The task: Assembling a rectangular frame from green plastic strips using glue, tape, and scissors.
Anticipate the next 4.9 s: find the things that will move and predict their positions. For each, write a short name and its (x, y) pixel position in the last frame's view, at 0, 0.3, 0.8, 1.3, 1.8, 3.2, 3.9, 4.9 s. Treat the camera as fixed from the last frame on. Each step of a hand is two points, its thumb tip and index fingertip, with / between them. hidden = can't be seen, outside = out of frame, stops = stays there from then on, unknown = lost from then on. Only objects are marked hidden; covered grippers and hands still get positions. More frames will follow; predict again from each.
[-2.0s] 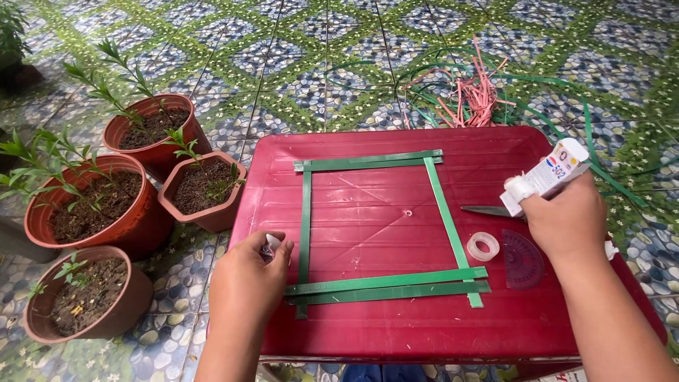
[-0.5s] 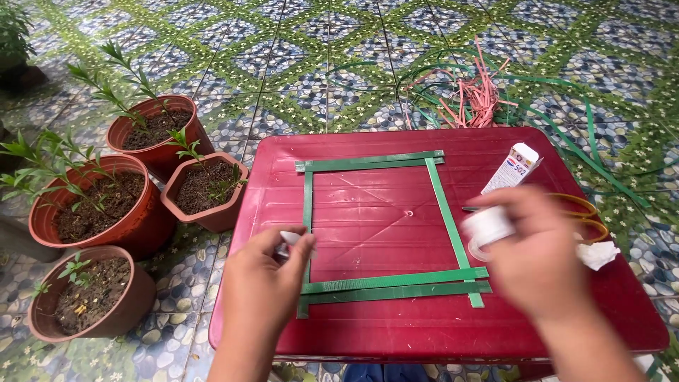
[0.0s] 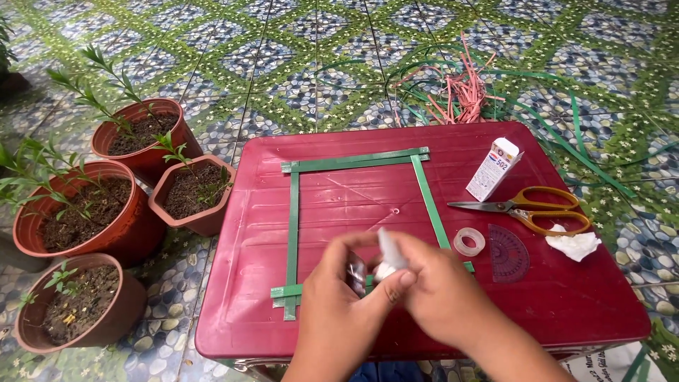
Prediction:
small plastic glue bottle: (390, 265) (571, 173) outside outside (659, 155) (369, 292) hidden (368, 303)
pointed translucent glue cap: (387, 244) (598, 144) outside outside outside hidden hidden (359, 279)
crumpled printed foil wrapper: (356, 275) (426, 227) (569, 188) (494, 191) (458, 197) (420, 199) stops
left hand: (412, 276)/(381, 241) (421, 231)/(432, 191) (580, 188)/(567, 177) (501, 197)/(500, 188) (468, 214)/(473, 180) (356, 252)/(373, 275) (347, 267)/(372, 279) (346, 276)/(390, 289)
right hand: (381, 273)/(369, 243) (544, 169)/(545, 145) outside outside (622, 150)/(624, 127) (355, 301)/(342, 302) (359, 303)/(347, 281) (363, 311)/(364, 337)

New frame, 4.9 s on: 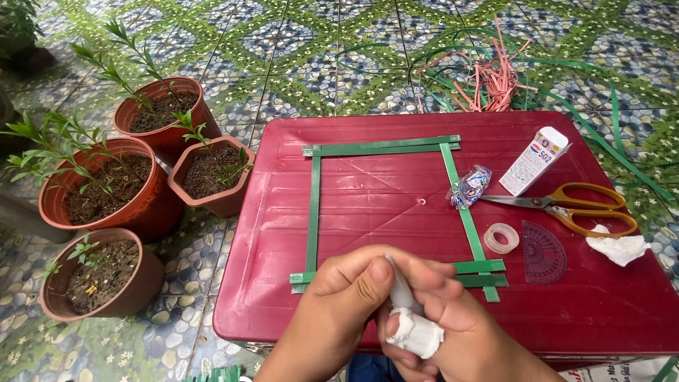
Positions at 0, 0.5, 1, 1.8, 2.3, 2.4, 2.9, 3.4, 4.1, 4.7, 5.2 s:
small plastic glue bottle: (402, 296) (402, 292) (399, 299) (396, 300) (395, 286) (393, 285) (400, 285) (410, 288) (460, 262) (446, 260) (419, 255)
pointed translucent glue cap: (393, 270) hidden hidden hidden (387, 266) (381, 259) (329, 237) (336, 240) (373, 290) (331, 240) (296, 257)
left hand: (389, 266)/(433, 283) (391, 248)/(410, 266) (388, 256)/(405, 286) (385, 243)/(392, 282) (371, 234)/(405, 267) (366, 232)/(397, 256) (298, 214)/(344, 221) (316, 227)/(335, 217) (362, 313)/(361, 260) (318, 219)/(342, 212) (312, 266)/(323, 268)
right hand: (391, 303)/(392, 330) (396, 292)/(384, 293) (385, 322)/(383, 329) (376, 309)/(361, 281) (375, 299)/(355, 262) (371, 300)/(385, 321) (384, 297)/(376, 304) (412, 295)/(378, 298) (427, 284)/(429, 274) (429, 273)/(412, 267) (406, 277)/(394, 233)

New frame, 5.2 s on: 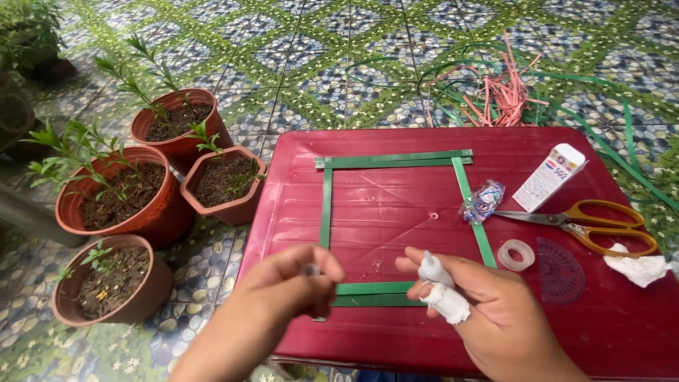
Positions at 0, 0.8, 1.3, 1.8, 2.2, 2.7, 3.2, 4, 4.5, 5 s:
small plastic glue bottle: (435, 273) (409, 280) (398, 289) (400, 289) (392, 292) (395, 292) (395, 291) (386, 299) (375, 303) (366, 305)
left hand: (328, 282)/(338, 283) (284, 282)/(289, 289) (307, 299)/(304, 293) (331, 281)/(328, 272) (373, 290)/(367, 276) (376, 299)/(370, 291) (378, 303)/(372, 294) (270, 253)/(270, 260) (263, 237)/(260, 261) (282, 275)/(277, 288)
right hand: (422, 295)/(409, 250) (400, 309)/(398, 283) (394, 321)/(390, 286) (390, 313)/(391, 283) (383, 315)/(389, 289) (389, 309)/(393, 281) (389, 309)/(391, 279) (379, 321)/(384, 295) (374, 321)/(371, 300) (370, 320)/(364, 302)

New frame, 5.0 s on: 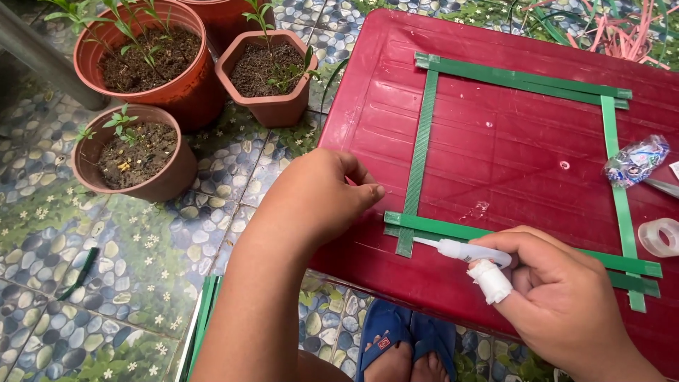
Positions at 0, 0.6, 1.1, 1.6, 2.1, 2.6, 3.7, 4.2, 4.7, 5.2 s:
small plastic glue bottle: (472, 253) (464, 255) (462, 256) (461, 256) (459, 257) (459, 257) (461, 257) (464, 258) (468, 254) (504, 239)
right hand: (476, 272)/(469, 248) (469, 271)/(462, 253) (469, 270)/(460, 251) (470, 270)/(459, 253) (470, 270)/(458, 253) (470, 269)/(457, 254) (471, 270)/(460, 253) (474, 271)/(461, 255) (476, 266)/(466, 251) (504, 259)/(500, 235)

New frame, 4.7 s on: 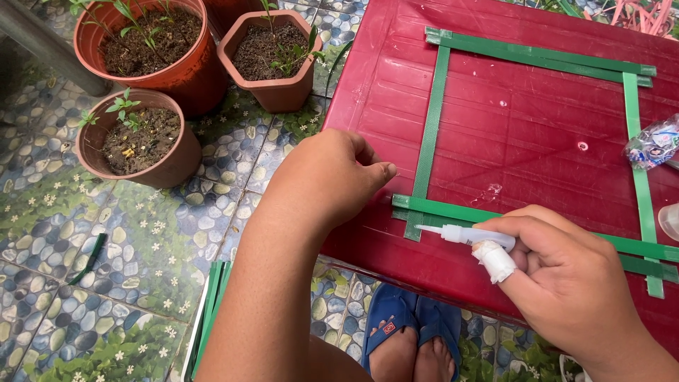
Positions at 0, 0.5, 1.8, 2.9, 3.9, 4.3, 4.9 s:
small plastic glue bottle: (476, 237) (514, 221) (587, 210) (616, 205) outside outside outside
pointed translucent glue cap: hidden hidden (535, 181) (555, 169) outside outside outside
left hand: (391, 171)/(373, 184) (383, 166)/(379, 178) (600, 196)/(583, 172) (604, 174)/(576, 192) outside outside outside
right hand: (484, 249)/(474, 234) (514, 241)/(511, 217) (540, 226)/(533, 212) (565, 223)/(573, 203) outside outside outside

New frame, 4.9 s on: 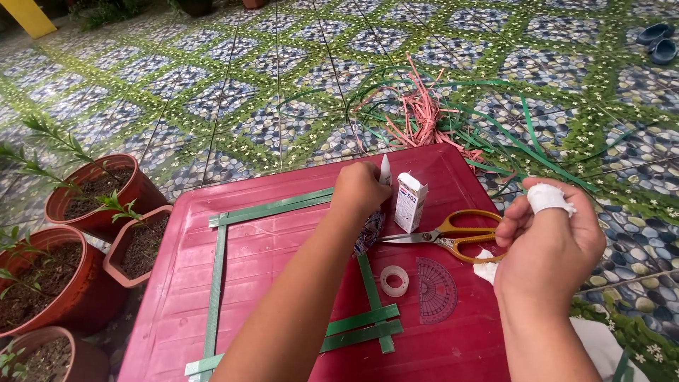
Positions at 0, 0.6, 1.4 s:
left hand: (385, 187)/(382, 188) (182, 300)/(187, 289) outside/(184, 369)
right hand: (541, 197)/(528, 185) (365, 261)/(356, 251) (321, 338)/(308, 321)

